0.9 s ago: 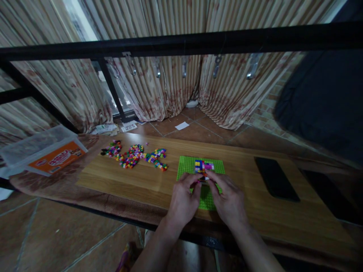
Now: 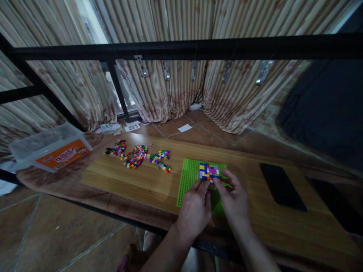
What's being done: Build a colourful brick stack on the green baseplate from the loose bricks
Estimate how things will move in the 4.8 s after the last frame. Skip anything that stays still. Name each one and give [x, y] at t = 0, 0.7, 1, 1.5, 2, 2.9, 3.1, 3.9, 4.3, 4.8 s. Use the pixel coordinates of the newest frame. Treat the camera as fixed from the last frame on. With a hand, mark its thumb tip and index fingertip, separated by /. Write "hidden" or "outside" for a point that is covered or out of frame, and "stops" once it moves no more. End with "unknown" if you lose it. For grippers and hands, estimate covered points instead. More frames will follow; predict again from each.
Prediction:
left hand: [207, 194]/[214, 182] [200, 186]/[203, 177] [199, 186]/[201, 172] [204, 184]/[208, 170] [207, 182]/[209, 168] [206, 182]/[209, 164] [206, 183]/[209, 165] [158, 169]/[165, 165] [161, 169]/[164, 168] [182, 174]/[183, 171]
right hand: [216, 178]/[221, 171] [212, 177]/[217, 170] [224, 177]/[226, 172] [222, 178]/[222, 175] [222, 178]/[220, 175] [211, 178]/[216, 172] [210, 178]/[216, 172] [225, 177]/[226, 173] [221, 177]/[222, 174] [225, 177]/[224, 173]

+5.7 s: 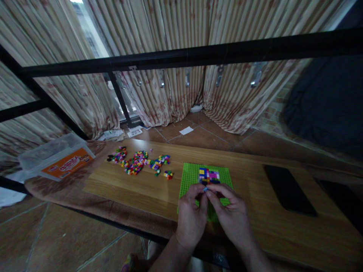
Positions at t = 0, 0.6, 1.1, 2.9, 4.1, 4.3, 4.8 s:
light blue brick: [205, 190] [207, 184] [205, 184] [200, 181] stops
dark purple brick: hidden hidden hidden hidden [173, 172] [190, 183] [200, 193]
left hand: [206, 194]/[209, 190] [195, 192]/[196, 186] [201, 199]/[208, 187] [176, 187]/[179, 183] [173, 174]/[175, 171] [191, 185]/[191, 180] [200, 191]/[198, 190]
right hand: [209, 193]/[206, 190] [210, 189]/[206, 185] [208, 188]/[207, 183] [220, 180]/[223, 176] [220, 185]/[223, 175] [209, 192]/[207, 182] [201, 197]/[198, 194]

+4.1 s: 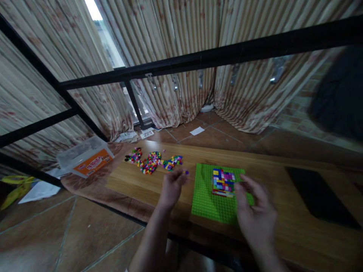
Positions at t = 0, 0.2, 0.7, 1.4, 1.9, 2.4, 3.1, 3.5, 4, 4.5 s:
dark purple brick: [187, 172] [205, 183] [215, 193] [217, 186] [216, 185] [215, 184] hidden hidden hidden hidden
left hand: [187, 173]/[189, 170] [206, 185]/[205, 180] [216, 192]/[213, 191] [211, 189]/[211, 187] [213, 194]/[217, 186] [214, 194]/[220, 185] [215, 198]/[219, 186] [216, 199]/[222, 185] [210, 194]/[210, 183] [213, 194]/[215, 183]
right hand: [237, 186]/[239, 176] [225, 192]/[223, 182] [217, 197]/[213, 194] [221, 191]/[218, 187] [217, 187]/[216, 184] [218, 187]/[215, 183] [224, 181]/[229, 171] [219, 180]/[228, 170] [236, 178]/[238, 169] [231, 177]/[227, 169]

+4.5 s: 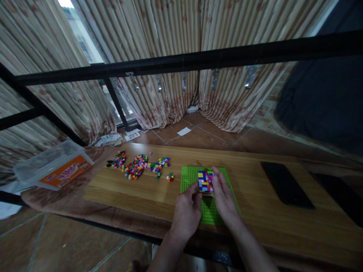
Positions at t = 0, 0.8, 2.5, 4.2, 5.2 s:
left hand: [201, 195]/[202, 183] [197, 196]/[200, 185] [156, 198]/[159, 190] [141, 194]/[145, 185] [135, 172]/[131, 164]

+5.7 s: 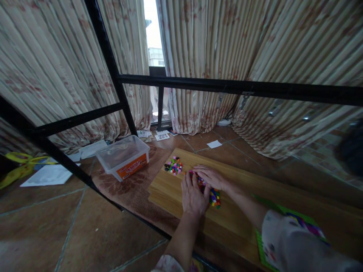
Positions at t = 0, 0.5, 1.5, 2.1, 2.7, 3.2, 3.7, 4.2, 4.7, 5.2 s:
small orange brick: hidden hidden hidden [247, 205] [281, 252] outside outside outside [321, 217] [315, 216]
left hand: [208, 185]/[196, 174] [215, 197]/[206, 180] [220, 210]/[207, 190] [218, 210]/[205, 188] [281, 258]/[269, 241] outside [281, 266]/[282, 265] [233, 201]/[236, 205] [279, 201]/[282, 198] [312, 215]/[311, 209]
right hand: [198, 173]/[192, 172] [216, 174]/[207, 173] [226, 199]/[221, 200] [255, 208]/[242, 203] [298, 265]/[280, 251] outside outside outside/[361, 243] [332, 223]/[319, 217] [329, 223]/[318, 218]

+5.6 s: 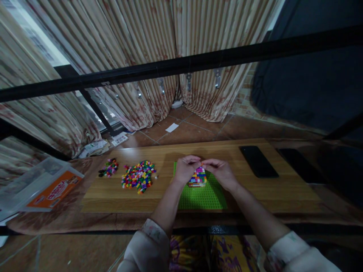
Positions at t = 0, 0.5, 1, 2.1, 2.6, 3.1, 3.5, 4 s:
lilac brick: hidden hidden hidden hidden hidden [137, 189] [176, 188] [203, 186]
left hand: [202, 164]/[201, 160] [202, 164]/[201, 162] [193, 163]/[194, 160] [140, 197]/[141, 192] [146, 191]/[148, 185] [147, 185]/[147, 184] [175, 190]/[177, 189] [198, 186]/[200, 186]
right hand: [202, 166]/[201, 164] [202, 166]/[201, 163] [213, 166]/[211, 161] [220, 208]/[219, 198] [220, 207]/[220, 198] [220, 205]/[220, 196] [205, 207]/[202, 195] [206, 189]/[201, 183]

